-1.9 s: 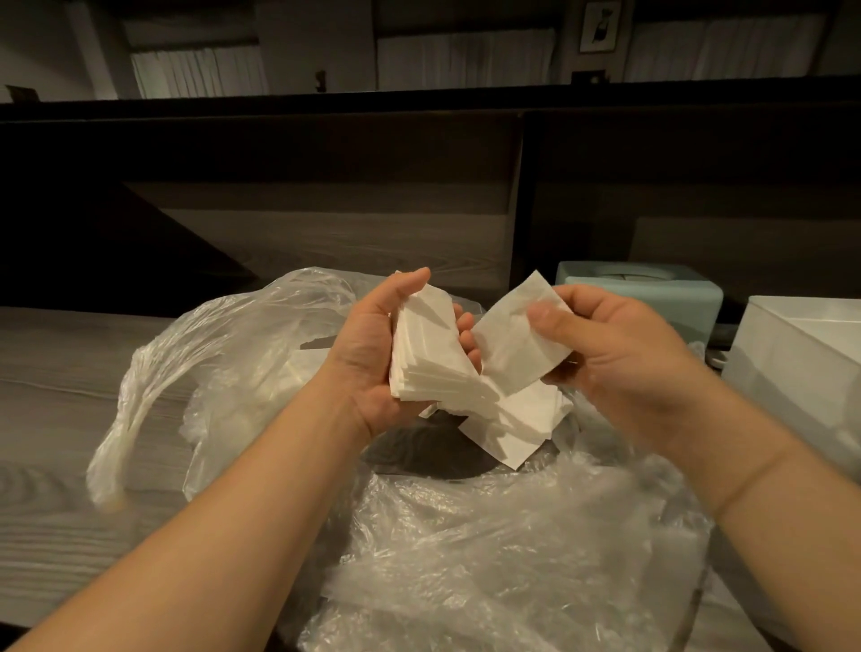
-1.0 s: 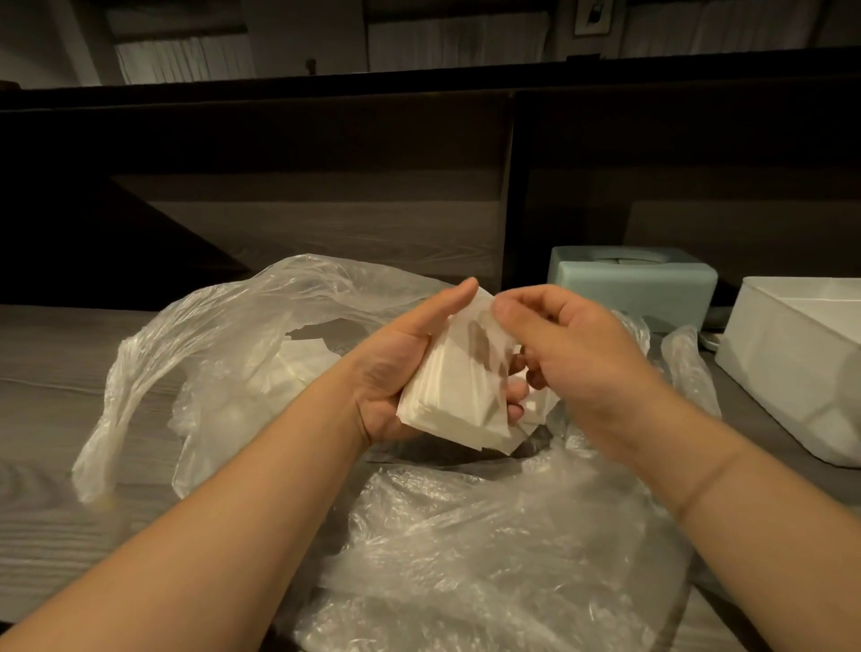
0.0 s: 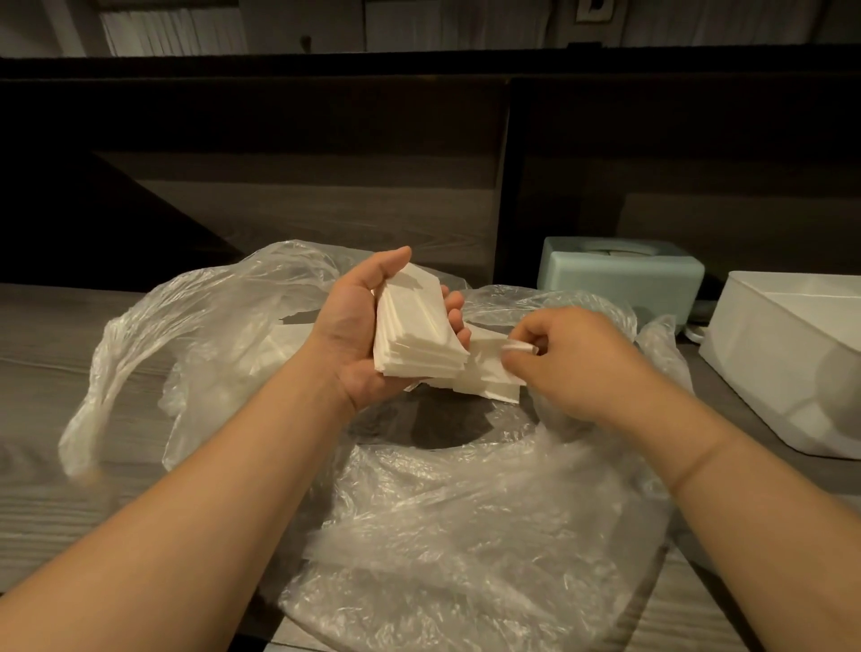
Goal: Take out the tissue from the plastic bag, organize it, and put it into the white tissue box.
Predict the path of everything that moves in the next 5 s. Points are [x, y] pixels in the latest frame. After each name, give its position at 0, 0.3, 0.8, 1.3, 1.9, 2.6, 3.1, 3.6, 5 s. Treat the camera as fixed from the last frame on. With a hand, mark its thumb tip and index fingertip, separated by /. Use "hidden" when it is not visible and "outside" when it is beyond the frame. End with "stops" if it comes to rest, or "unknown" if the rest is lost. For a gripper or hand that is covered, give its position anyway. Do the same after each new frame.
thick stack of white tissues: [417, 327] [414, 327] [429, 378] [431, 402] [433, 351] [436, 357] [442, 357] [442, 366] [434, 340]
single white tissue: [495, 358] [515, 316] [532, 407] [461, 365] [490, 297] [502, 313] [491, 316] [490, 289] [481, 324]
left hand: [421, 254]/[461, 292] [415, 252]/[451, 286] [474, 320]/[500, 352] [487, 299]/[530, 344] [457, 282]/[496, 294] [472, 309]/[499, 301] [474, 301]/[496, 296] [458, 313]/[489, 292] [451, 271]/[485, 287]
right hand: [504, 347]/[503, 357] [539, 291]/[537, 306] [553, 354]/[559, 358] [486, 306]/[479, 298] [513, 300]/[508, 297] [513, 293]/[509, 286] [512, 300]/[504, 290] [543, 272]/[535, 277] [499, 291]/[499, 277]

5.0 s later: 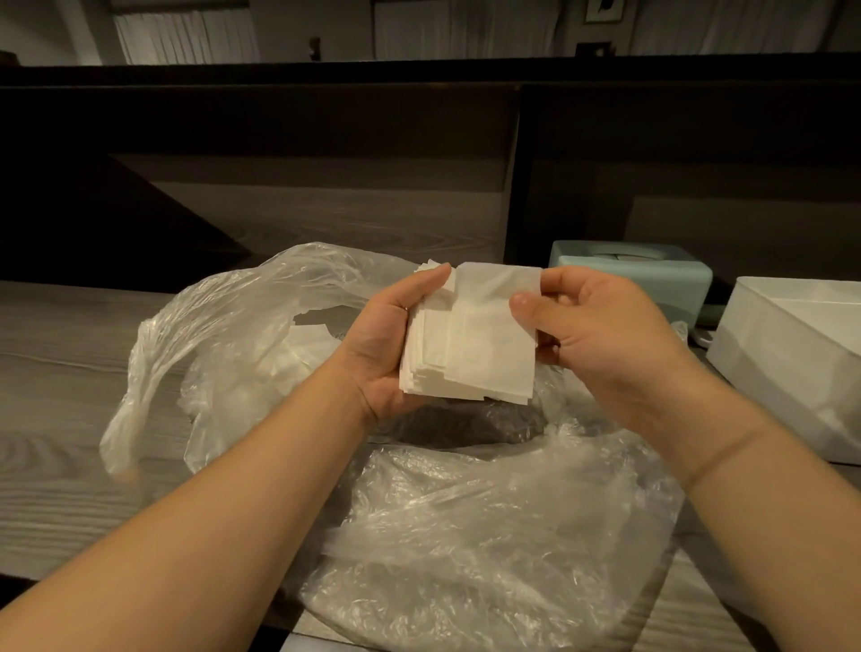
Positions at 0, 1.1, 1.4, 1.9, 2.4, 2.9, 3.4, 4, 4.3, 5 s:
thick stack of white tissues: [444, 343] [471, 359] [500, 387] [632, 403] outside outside [858, 493] outside outside outside
single white tissue: [492, 329] [488, 359] hidden hidden hidden hidden hidden hidden hidden hidden
left hand: [462, 276]/[494, 291] [509, 315]/[532, 309] [517, 396]/[570, 355] [701, 386]/[691, 368] outside/[844, 364] outside/[849, 459] outside/[838, 425] outside/[833, 487] outside/[815, 381] outside/[859, 455]
right hand: [509, 296]/[509, 281] [483, 308]/[491, 269] [513, 338]/[492, 282] [674, 371]/[666, 322] outside outside outside/[859, 437] outside [852, 528]/[793, 419] outside

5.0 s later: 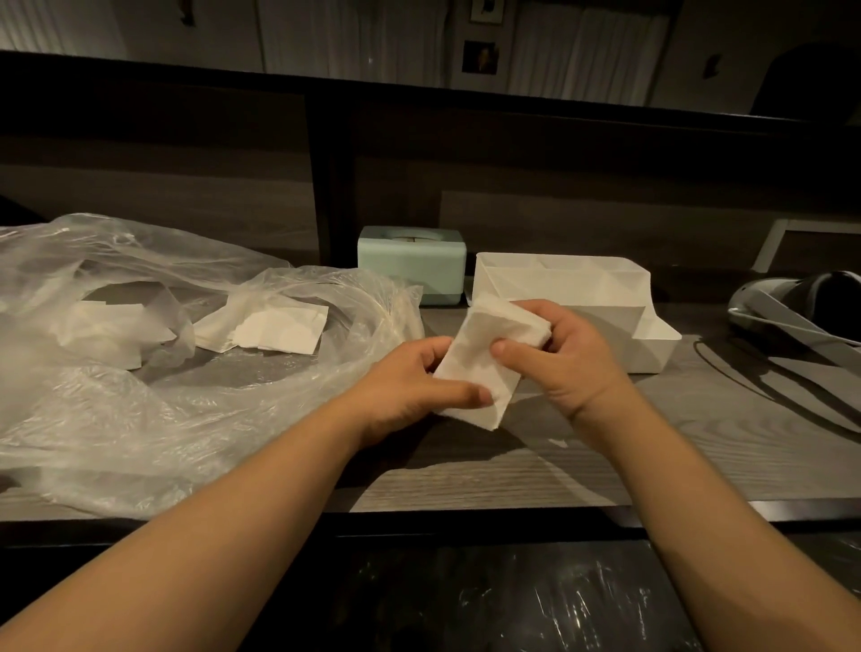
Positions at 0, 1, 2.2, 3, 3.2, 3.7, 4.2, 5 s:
thick stack of white tissues: [490, 360] [499, 383] [506, 394] [503, 397] [502, 396] [498, 391] [500, 399] [548, 352]
left hand: [486, 396]/[485, 359] [501, 407]/[495, 361] [507, 411]/[507, 380] [500, 409]/[499, 388] [501, 417]/[501, 362] [494, 414]/[501, 375] [497, 415]/[501, 379] [534, 362]/[535, 346]
right hand: [490, 346]/[497, 311] [536, 375]/[518, 370] [525, 399]/[534, 348] [506, 418]/[510, 348] [516, 424]/[520, 381] [517, 398]/[517, 364] [518, 418]/[515, 379] [562, 345]/[565, 320]

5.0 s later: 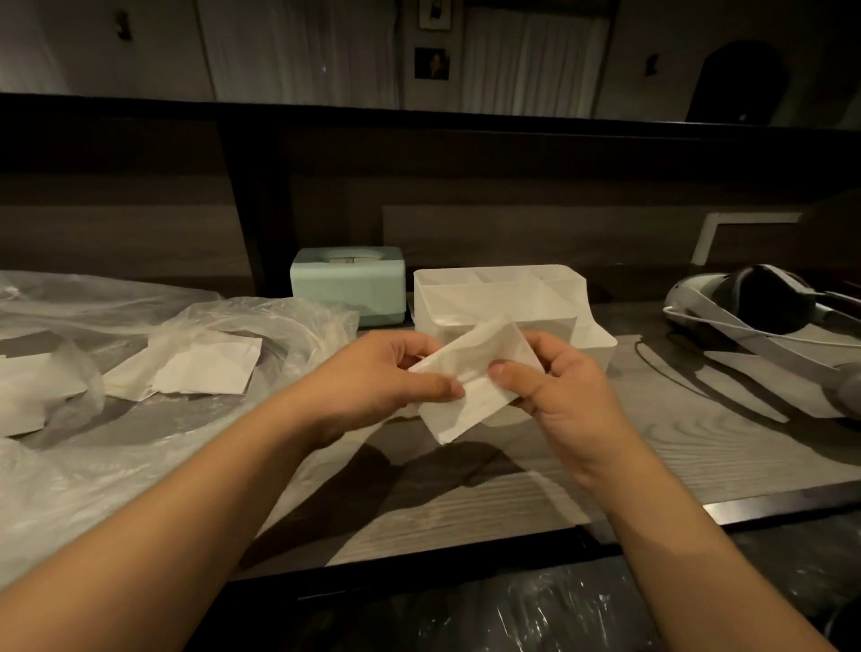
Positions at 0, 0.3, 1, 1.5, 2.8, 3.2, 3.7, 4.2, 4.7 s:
thick stack of white tissues: [475, 376] [510, 272] [526, 291] [530, 301] [498, 317] [445, 314] hidden hidden hidden
clear plastic bag: [114, 419] [114, 419] [114, 419] [114, 419] [114, 419] [114, 419] [114, 419] [114, 419] [164, 429]
left hand: [459, 390]/[462, 371] [501, 293]/[493, 281] [529, 308]/[513, 309] [526, 330]/[523, 337] [481, 303]/[495, 306] [391, 261]/[386, 275] [150, 329]/[142, 350] [116, 394]/[77, 376] [32, 418]/[7, 372]
right hand: [488, 368]/[491, 342] [538, 256]/[531, 247] [523, 261]/[532, 249] [516, 283]/[529, 274] [508, 296]/[495, 311] [424, 253]/[404, 259] [191, 322]/[168, 328] [161, 391]/[181, 351] [161, 384]/[189, 350]

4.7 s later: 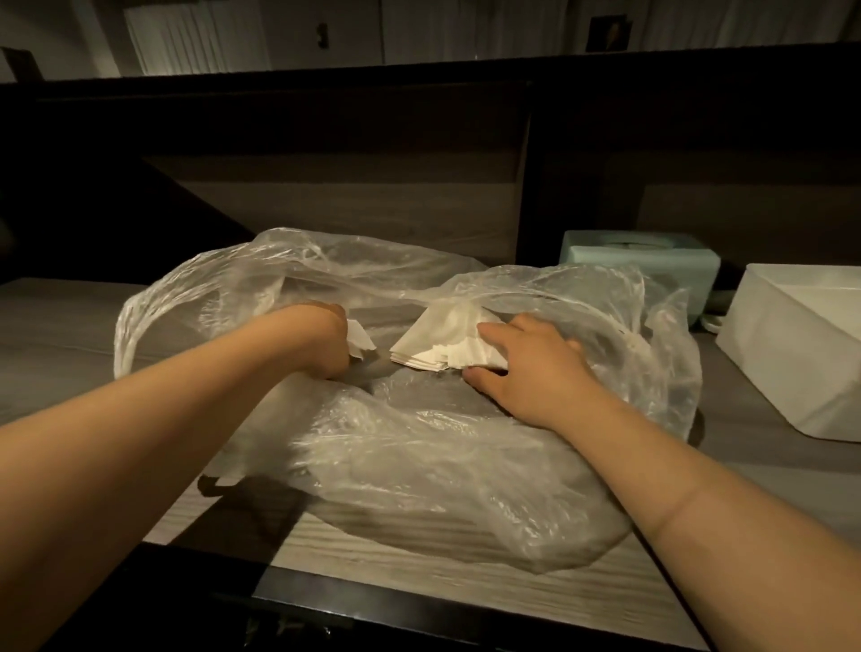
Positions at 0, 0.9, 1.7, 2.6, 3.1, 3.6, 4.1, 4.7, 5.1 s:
clear plastic bag: [417, 403] [439, 424] [452, 445] stops
thin bunch of folded white tissues: hidden hidden hidden [488, 386] [488, 386] [484, 376] [477, 358] [463, 362] [454, 333]
loose pile of white tissues: [352, 339] [416, 370] [441, 390] [498, 423] stops
left hand: [359, 380]/[328, 331] [460, 310]/[442, 321] [388, 327]/[409, 329] [482, 332]/[489, 337] [467, 355]/[485, 356] [468, 352]/[488, 350] [462, 262]/[514, 358] [506, 346]/[534, 354] [449, 266]/[507, 303]
right hand: [460, 364]/[474, 331] [504, 308]/[512, 336] [453, 363]/[451, 343] [534, 297]/[533, 315] [491, 416]/[478, 376] [492, 371]/[477, 368] [501, 306]/[484, 306] [495, 301]/[472, 281] [469, 335]/[464, 310]

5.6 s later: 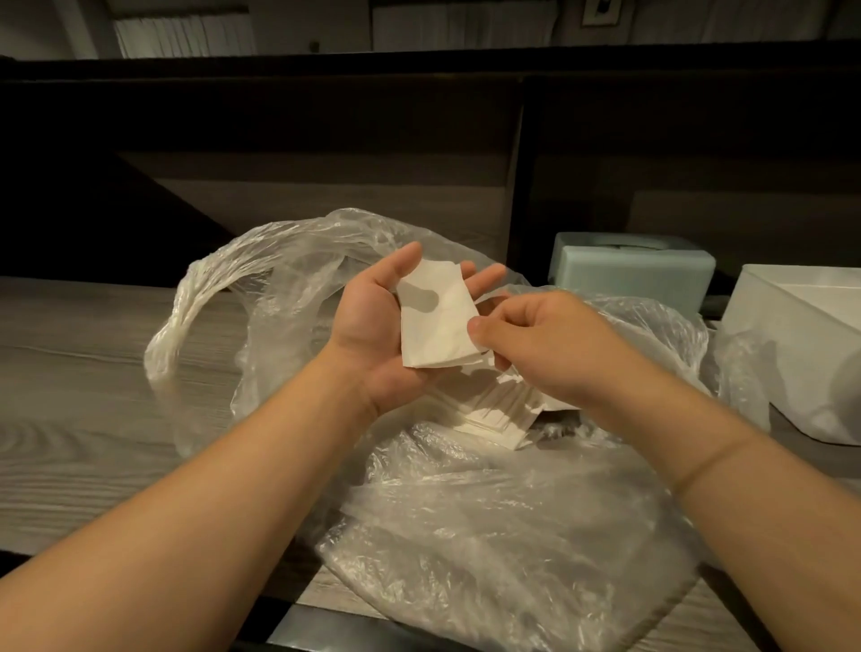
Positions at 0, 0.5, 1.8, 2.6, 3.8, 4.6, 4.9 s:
thin bunch of folded white tissues: [439, 316] [442, 311] [473, 340] [475, 356] [417, 296] stops
single white tissue: hidden hidden hidden hidden [468, 401] [465, 380] [469, 364]
left hand: [427, 253]/[475, 274] [439, 259]/[479, 269] [435, 249]/[494, 307] [510, 332]/[543, 340] [430, 258]/[474, 269] [427, 256]/[471, 267] [421, 254]/[464, 266]
right hand: [469, 316]/[493, 360] [468, 320]/[485, 355] [492, 294]/[490, 306] [494, 286]/[480, 302] [468, 407]/[452, 382] [464, 369]/[464, 385] [479, 340]/[479, 348]

